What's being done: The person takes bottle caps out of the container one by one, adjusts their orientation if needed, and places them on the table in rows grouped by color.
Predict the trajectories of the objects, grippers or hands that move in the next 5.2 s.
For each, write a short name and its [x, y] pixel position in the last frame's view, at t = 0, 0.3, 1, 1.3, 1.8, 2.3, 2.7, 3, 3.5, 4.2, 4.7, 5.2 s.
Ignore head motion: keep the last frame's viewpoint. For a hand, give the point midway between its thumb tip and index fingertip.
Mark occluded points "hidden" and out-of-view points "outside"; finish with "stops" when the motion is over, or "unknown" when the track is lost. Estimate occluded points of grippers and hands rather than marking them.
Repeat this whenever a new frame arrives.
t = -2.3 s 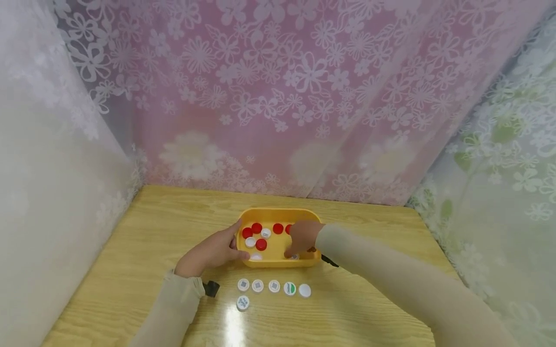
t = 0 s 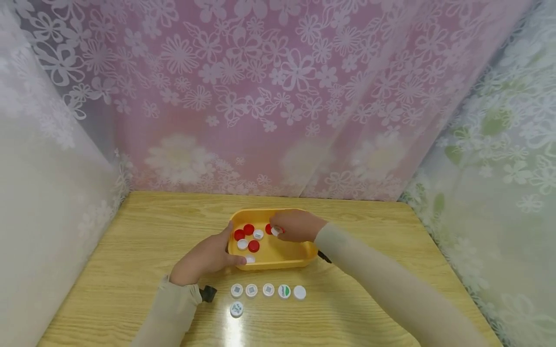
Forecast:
white bottle cap with grey print: [275, 231] [272, 265] [251, 315] [251, 311] stops
right hand: [282, 238] [274, 268] [263, 318] [263, 314] [259, 315] [271, 231] [270, 223] [269, 230] [263, 238] [262, 236] [260, 241] [262, 242]

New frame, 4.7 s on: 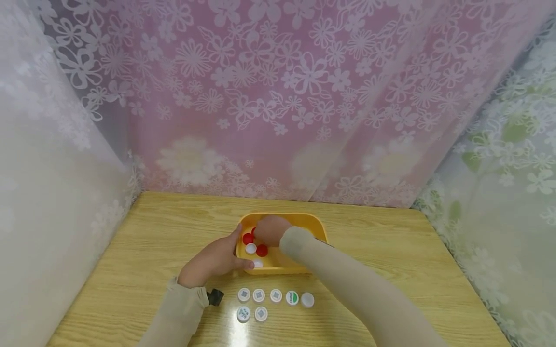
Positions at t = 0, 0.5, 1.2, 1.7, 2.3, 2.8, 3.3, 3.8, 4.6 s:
white bottle cap with grey print: hidden [267, 246] [280, 310] [279, 330] [277, 316] stops
right hand: [269, 245] [271, 246] [283, 311] [286, 333] [289, 324] [287, 309] [280, 260] [261, 244] [259, 255]

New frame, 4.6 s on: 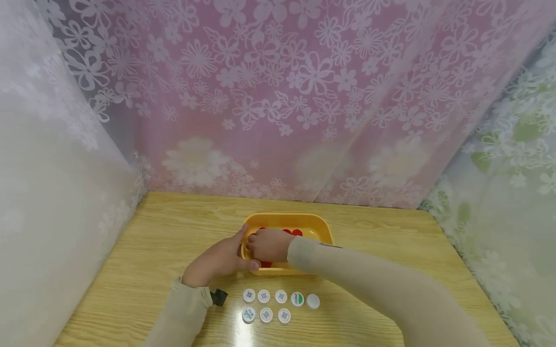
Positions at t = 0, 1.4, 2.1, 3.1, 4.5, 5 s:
right hand: [264, 255] [264, 247] [305, 312] [307, 324] [268, 255] [263, 264]

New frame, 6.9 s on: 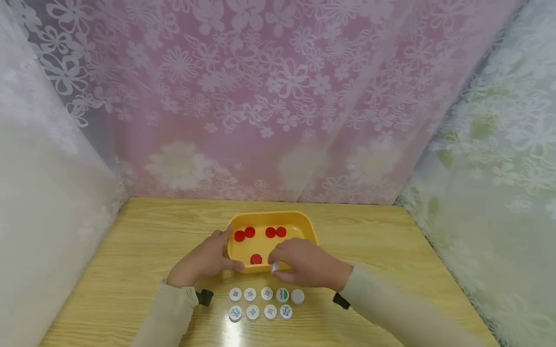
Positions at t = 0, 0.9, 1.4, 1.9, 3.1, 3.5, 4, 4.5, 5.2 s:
white bottle cap with red print: [275, 267] [302, 318] [300, 313] stops
red bottle cap: [281, 231] [281, 231] [281, 231] [281, 231] [281, 231] [278, 232] [276, 235] [269, 238] [264, 234]
right hand: [277, 270] [305, 321] [307, 320] [304, 317] [289, 231] [286, 233] [285, 235] [280, 239] [272, 236]

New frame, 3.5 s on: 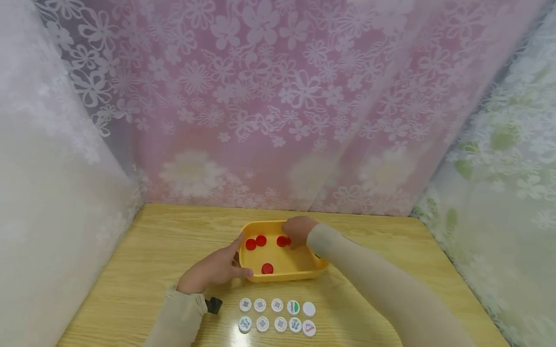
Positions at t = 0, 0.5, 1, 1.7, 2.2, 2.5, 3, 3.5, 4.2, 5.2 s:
red bottle cap: [288, 241] [286, 243] [280, 246] [275, 242] [263, 259] [255, 288] [240, 341] [241, 343] [243, 339] [243, 339]
right hand: [297, 242] [295, 245] [291, 249] [283, 245] [267, 266] outside outside outside [285, 238] [264, 252]

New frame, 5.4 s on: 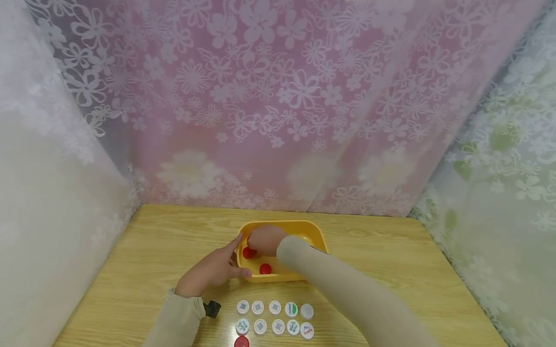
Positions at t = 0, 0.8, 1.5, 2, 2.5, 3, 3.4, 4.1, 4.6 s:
red bottle cap: hidden hidden [262, 256] [269, 265] [265, 305] [261, 346] stops
right hand: [263, 253] [261, 253] [264, 259] [273, 271] unknown

